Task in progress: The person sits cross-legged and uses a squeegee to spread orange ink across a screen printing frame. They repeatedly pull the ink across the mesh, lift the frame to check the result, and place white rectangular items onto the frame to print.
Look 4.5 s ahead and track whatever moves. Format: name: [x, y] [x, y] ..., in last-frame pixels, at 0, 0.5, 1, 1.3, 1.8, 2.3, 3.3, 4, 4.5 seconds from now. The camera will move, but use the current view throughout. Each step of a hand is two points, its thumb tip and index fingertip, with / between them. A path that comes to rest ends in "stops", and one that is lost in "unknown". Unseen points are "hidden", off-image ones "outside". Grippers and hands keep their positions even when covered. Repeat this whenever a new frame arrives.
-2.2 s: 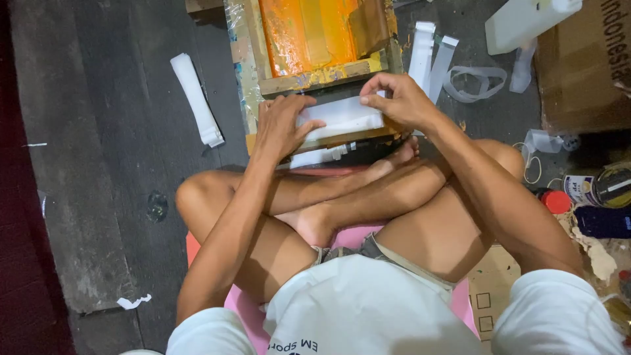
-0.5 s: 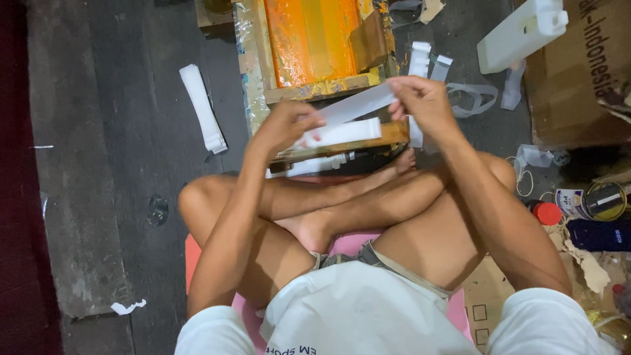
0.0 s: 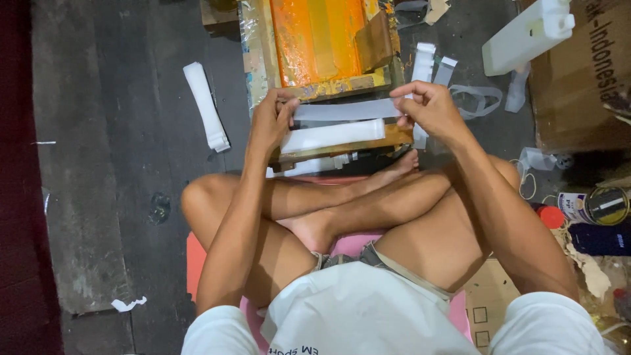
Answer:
wooden screen printing frame with orange ink: [320, 37] [320, 33] outside outside outside outside [319, 22] stops
wooden squeegee: [375, 42] [375, 42] hidden hidden hidden hidden [375, 39] outside [321, 41]
translucent white strip: [347, 110] [357, 110] [331, 66] [327, 62] [326, 58] [325, 62] hidden hidden hidden
left hand: [296, 100]/[294, 97] [277, 101]/[270, 94] [257, 24]/[242, 17] [253, 13]/[242, 9] [252, 11]/[240, 8] [257, 24]/[245, 23] [289, 80]/[270, 62] [295, 32]/[290, 17] [305, 60]/[304, 46]
right hand: [398, 102]/[393, 93] [408, 107]/[393, 106] [358, 94]/[354, 90] [338, 114]/[334, 105] [338, 110]/[333, 100] [344, 112]/[332, 106] [380, 65]/[406, 32] [328, 4]/outside [341, 44]/[328, 36]

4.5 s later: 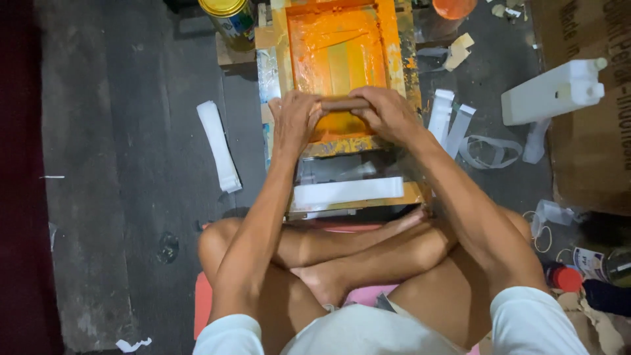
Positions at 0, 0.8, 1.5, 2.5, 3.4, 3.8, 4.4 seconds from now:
wooden squeegee: [342, 104] [343, 84] [338, 64] [345, 118] [340, 61] [341, 107] [341, 111]
left hand: [322, 112]/[322, 99] [321, 103]/[320, 76] [310, 65]/[319, 63] [331, 135]/[323, 122] [311, 68]/[319, 57] [318, 115]/[319, 102] [325, 126]/[315, 98]
right hand: [362, 106]/[349, 99] [362, 96]/[363, 60] [362, 59]/[350, 54] [361, 131]/[363, 105] [370, 59]/[351, 50] [365, 101]/[354, 98] [357, 124]/[363, 90]

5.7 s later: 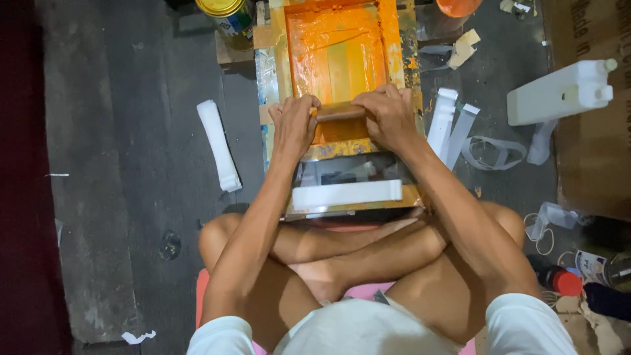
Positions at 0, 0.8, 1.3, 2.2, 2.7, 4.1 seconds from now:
wooden squeegee: [340, 112] [340, 100] [338, 53] [342, 133] [341, 110] [340, 128]
left hand: [313, 119]/[315, 107] [324, 116]/[318, 90] [317, 74]/[314, 54] [315, 139]/[319, 131] [320, 129]/[318, 101] [315, 132]/[321, 121]
right hand: [366, 104]/[355, 109] [361, 114]/[363, 76] [356, 67]/[360, 31] [368, 131]/[359, 127] [360, 123]/[363, 89] [369, 124]/[359, 125]

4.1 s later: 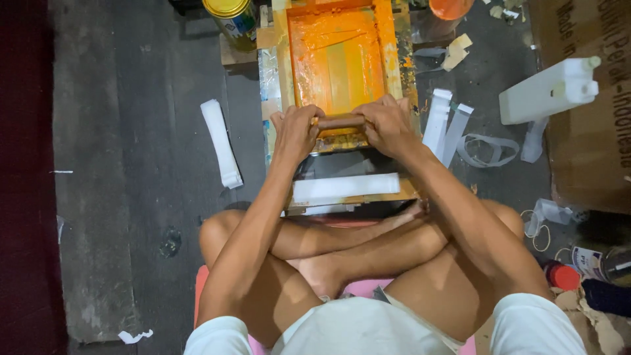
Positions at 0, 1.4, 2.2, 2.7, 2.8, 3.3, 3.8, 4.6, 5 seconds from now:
wooden squeegee: [340, 122] [335, 62] [342, 125] [336, 90] [335, 80] [334, 62] [341, 115] [337, 90] [332, 56]
left hand: [316, 127]/[322, 117] [308, 69]/[318, 59] [316, 136]/[318, 115] [315, 110]/[312, 74] [313, 100]/[310, 63] [302, 68]/[317, 62] [316, 123]/[323, 117] [315, 106]/[313, 71] [307, 63]/[316, 55]
right hand: [368, 117]/[359, 119] [357, 61]/[351, 53] [364, 129]/[361, 117] [352, 102]/[355, 72] [351, 92]/[355, 61] [358, 62]/[352, 55] [367, 115]/[363, 108] [356, 104]/[359, 68] [352, 56]/[346, 45]

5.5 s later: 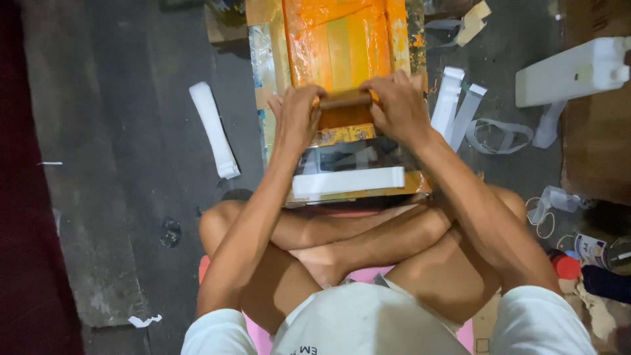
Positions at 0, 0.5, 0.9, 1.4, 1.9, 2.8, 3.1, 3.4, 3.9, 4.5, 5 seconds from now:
wooden screen printing frame with orange ink: [342, 54] [342, 54] [342, 54] [338, 64] [339, 38] [337, 60] [336, 56] [342, 67] stops
wooden squeegee: [345, 101] [351, 118] [401, 90] stops
translucent white strip: hidden hidden hidden hidden [344, 109] [361, 155] [307, 104] [208, 123] [218, 125] stops
left hand: [318, 108]/[324, 95] [336, 132]/[300, 93] [338, 138]/[289, 97] [307, 151]/[279, 113] [277, 98]/[226, 52] [305, 146]/[267, 104] [299, 146]/[271, 112] [219, 129]/[232, 129] [224, 139]/[229, 139] [212, 123]/[209, 122] [206, 124]/[204, 123]
right hand: [375, 101]/[363, 91] [360, 121]/[360, 117] [403, 99]/[407, 113] [411, 141]/[415, 140] [362, 159]/[351, 142] [409, 121]/[405, 124] [319, 98]/[329, 103] [225, 164]/[228, 165] [227, 124]/[228, 117] [227, 121]/[227, 113] [226, 121]/[225, 110]

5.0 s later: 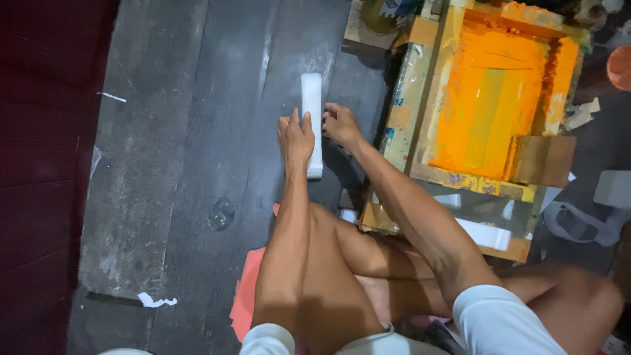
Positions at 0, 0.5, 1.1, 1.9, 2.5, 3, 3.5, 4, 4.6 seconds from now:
translucent white strip: hidden hidden [449, 225] [473, 253] [489, 250] [509, 246] [496, 230] [483, 221] [488, 226]
left hand: [304, 114]/[295, 110] [402, 169]/[404, 163] [423, 223]/[423, 212] [447, 241]/[451, 238] [494, 260]/[496, 235] [446, 242]/[448, 241] [469, 221]/[472, 216] [477, 224]/[479, 220] [422, 217]/[425, 214]
right hand: [328, 119]/[326, 106] [443, 188]/[429, 173] [478, 233]/[481, 221] [512, 260]/[502, 256] [521, 257]/[517, 245] [574, 242]/[571, 231] [515, 269]/[514, 214] [498, 245]/[466, 216] [543, 227]/[527, 239]

